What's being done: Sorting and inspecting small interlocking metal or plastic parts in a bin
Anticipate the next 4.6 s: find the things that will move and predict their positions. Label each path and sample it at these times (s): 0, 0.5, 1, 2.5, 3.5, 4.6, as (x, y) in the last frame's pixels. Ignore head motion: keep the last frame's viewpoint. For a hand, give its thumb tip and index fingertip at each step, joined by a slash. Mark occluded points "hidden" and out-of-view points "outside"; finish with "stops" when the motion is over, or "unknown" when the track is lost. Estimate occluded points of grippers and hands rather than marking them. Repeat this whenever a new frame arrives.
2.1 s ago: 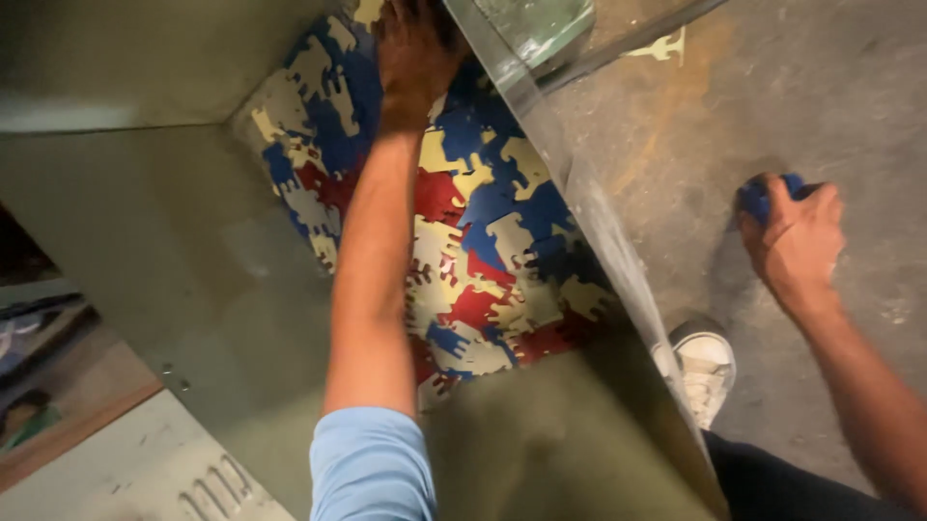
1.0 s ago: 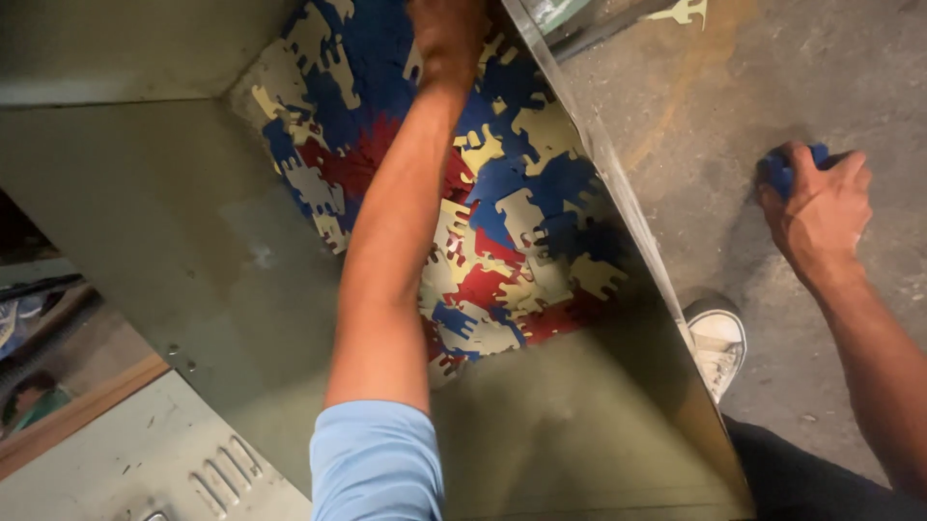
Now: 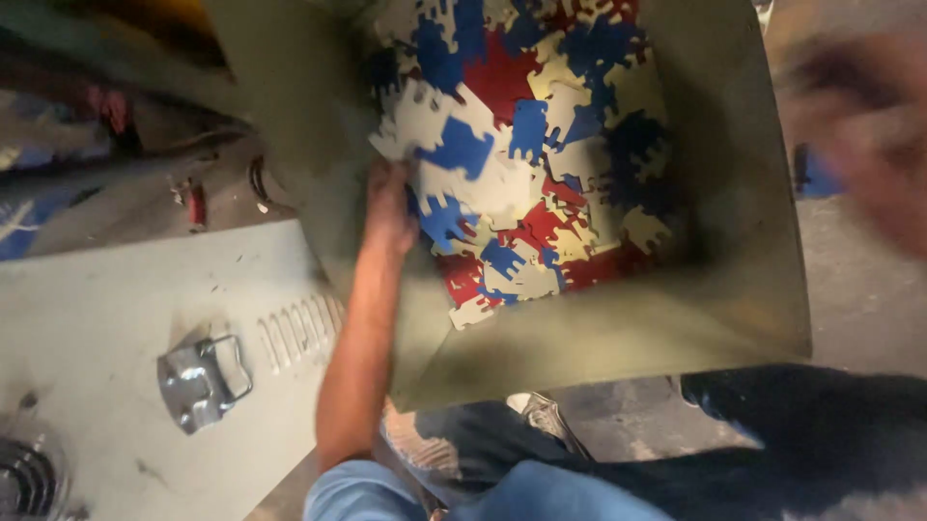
bunch of blue and cream notched plates: (456, 152) (466, 228) (455, 228) stops
left hand: (407, 157)/(406, 157) (435, 218)/(447, 196) (422, 223)/(427, 195) (413, 228)/(411, 204) (454, 220)/(448, 198) (439, 232)/(435, 211)
right hand: (814, 120)/(803, 57) (451, 230)/(471, 179) (467, 185)/(481, 184) (516, 151)/(508, 142) (446, 214)/(453, 198) (441, 202)/(462, 148)

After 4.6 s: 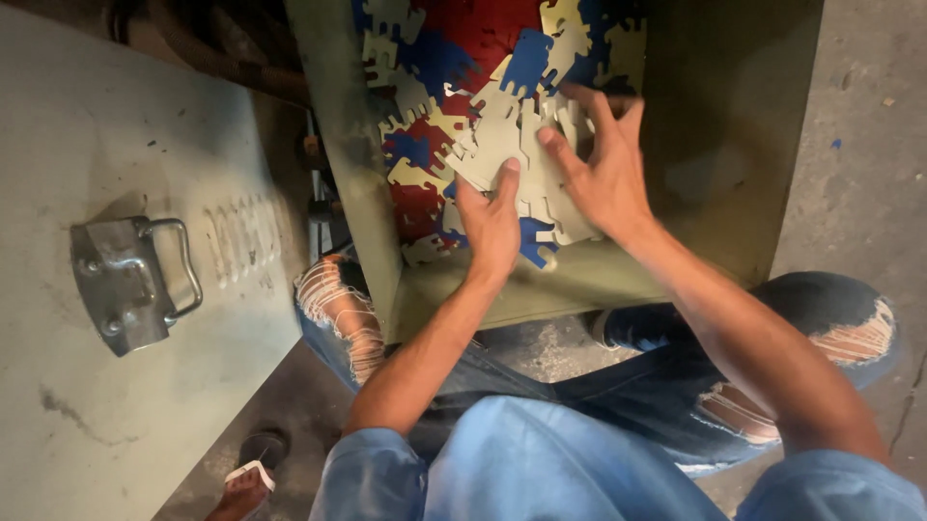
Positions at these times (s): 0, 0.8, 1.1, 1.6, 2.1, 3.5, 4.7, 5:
bunch of blue and cream notched plates: (533, 171) (571, 143) (584, 159) (594, 148) (596, 166) (575, 167) (583, 182) (592, 181)
left hand: (512, 167)/(495, 148) (567, 179)/(543, 138) (598, 198)/(548, 133) (594, 189)/(568, 162) (588, 240)/(559, 188) (678, 144)/(640, 152) (513, 249)/(528, 234) (492, 285)/(504, 294)
right hand: (541, 133)/(568, 88) (600, 93)/(534, 84) (630, 118)/(539, 88) (652, 100)/(586, 88) (658, 114)/(598, 84) (660, 129)/(616, 131) (646, 123)/(597, 125) (645, 125)/(609, 113)

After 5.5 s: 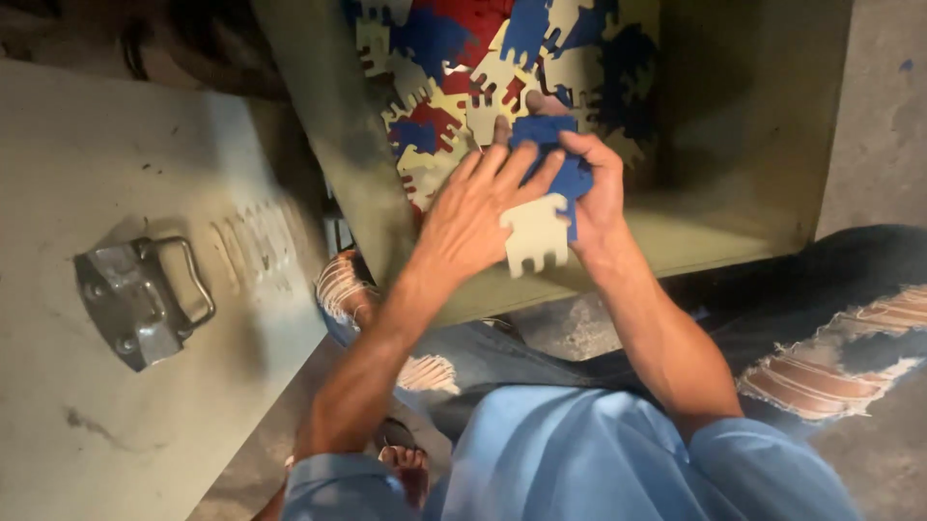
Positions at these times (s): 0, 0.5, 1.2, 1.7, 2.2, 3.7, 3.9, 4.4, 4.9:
bunch of blue and cream notched plates: (553, 166) (530, 175) (577, 146) (568, 156) (576, 196) (507, 204) (500, 202) (512, 213) (523, 209)
left hand: (538, 196)/(554, 157) (466, 72)/(470, 73) (575, 220)/(592, 208) (568, 227)/(574, 223) (555, 219)/(570, 210) (532, 256)/(527, 161) (530, 234)/(518, 156) (527, 258)/(535, 175) (528, 276)/(550, 173)
right hand: (576, 123)/(546, 108) (555, 121)/(524, 117) (621, 97)/(578, 80) (611, 119)/(563, 99) (576, 110)/(524, 132) (546, 145)/(498, 156) (527, 160)/(495, 170) (529, 142)/(478, 161) (549, 146)/(491, 129)

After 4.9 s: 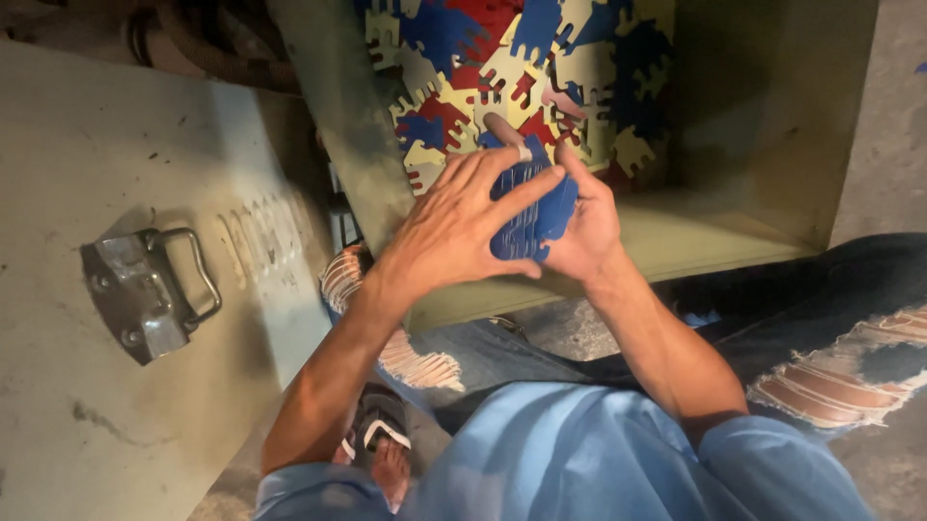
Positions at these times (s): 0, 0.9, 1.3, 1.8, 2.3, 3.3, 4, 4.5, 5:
bunch of blue and cream notched plates: (530, 205) (563, 179) (554, 183) (546, 183) (552, 177) (509, 182) (513, 175) (516, 202) (513, 200)
left hand: (535, 274)/(558, 169) (610, 239)/(565, 122) (597, 210)/(550, 102) (555, 236)/(537, 102) (560, 219)/(572, 127) (497, 236)/(474, 156) (471, 153)/(502, 140) (547, 279)/(540, 155) (540, 260)/(524, 144)
right hand: (558, 141)/(498, 124) (586, 124)/(530, 111) (579, 121)/(508, 115) (583, 153)/(525, 148) (577, 151)/(523, 112) (516, 179)/(525, 134) (517, 188)/(505, 123) (556, 143)/(499, 165) (537, 159)/(486, 168)

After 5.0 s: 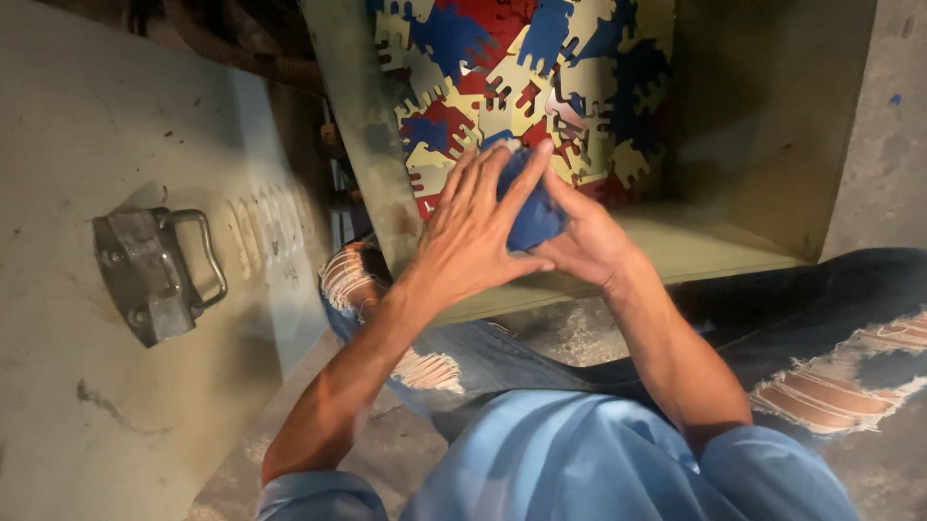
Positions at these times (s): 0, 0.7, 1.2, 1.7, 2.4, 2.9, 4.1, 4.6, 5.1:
bunch of blue and cream notched plates: (527, 203) (582, 250) (768, 295) (802, 307) (812, 305) (811, 293) (745, 175) (747, 177) (754, 220)
blue notched plate: hidden hidden (503, 35) (503, 35) (503, 35) (497, 43) (831, 133) hidden hidden
left hand: (549, 263)/(545, 147) (577, 266)/(551, 139) (471, 9)/outside (440, 69)/(455, 7) (444, 75)/(460, 26) (453, 68)/(455, 17) (719, 271)/(751, 235) (729, 255)/(736, 206) (618, 91)/(584, 66)
right hand: (554, 163)/(500, 170) (556, 226)/(551, 183) (751, 279)/(718, 250) (779, 304)/(738, 276) (791, 294)/(747, 272) (790, 282)/(750, 252) (794, 128)/(716, 101) (811, 124)/(731, 102) (804, 172)/(731, 126)

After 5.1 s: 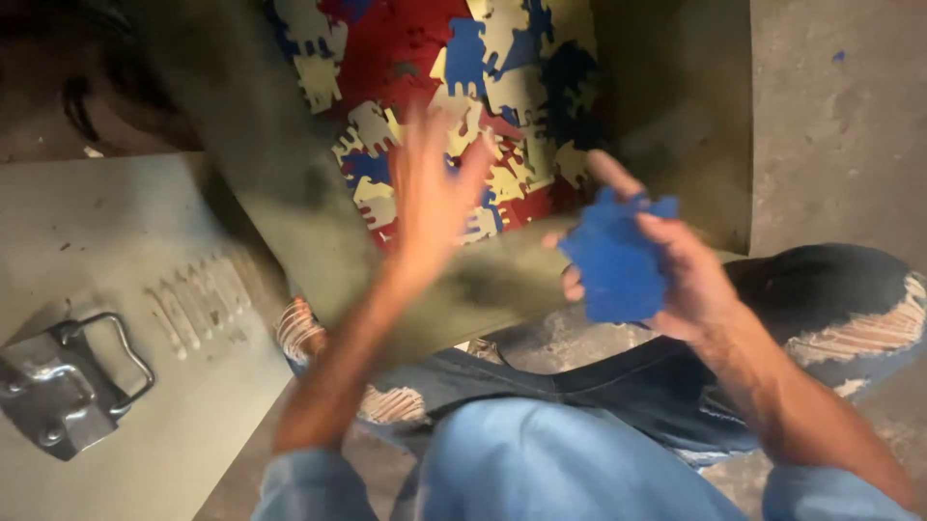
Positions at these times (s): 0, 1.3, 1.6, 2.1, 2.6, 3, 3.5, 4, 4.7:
bunch of blue and cream notched plates: (620, 260) (678, 198) (693, 221) (677, 213) (685, 216) (688, 212) (686, 209) (672, 210) (655, 253)
blue notched plate: (455, 215) (455, 215) (455, 215) (455, 215) (455, 215) (455, 215) (461, 233) (503, 178) hidden
left hand: (495, 135)/(464, 113) (458, 135)/(467, 119) (419, 173)/(439, 166) (429, 216)/(425, 188) (422, 227)/(440, 208) (434, 241)/(443, 213) (445, 247)/(436, 219) (479, 169)/(468, 175) (656, 300)/(673, 176)
right hand: (647, 214)/(593, 164) (694, 186)/(713, 85) (729, 190)/(688, 141) (737, 159)/(688, 133) (747, 155)/(700, 146) (753, 155)/(705, 142) (750, 152)/(700, 139) (709, 169)/(681, 135) (694, 203)/(617, 161)

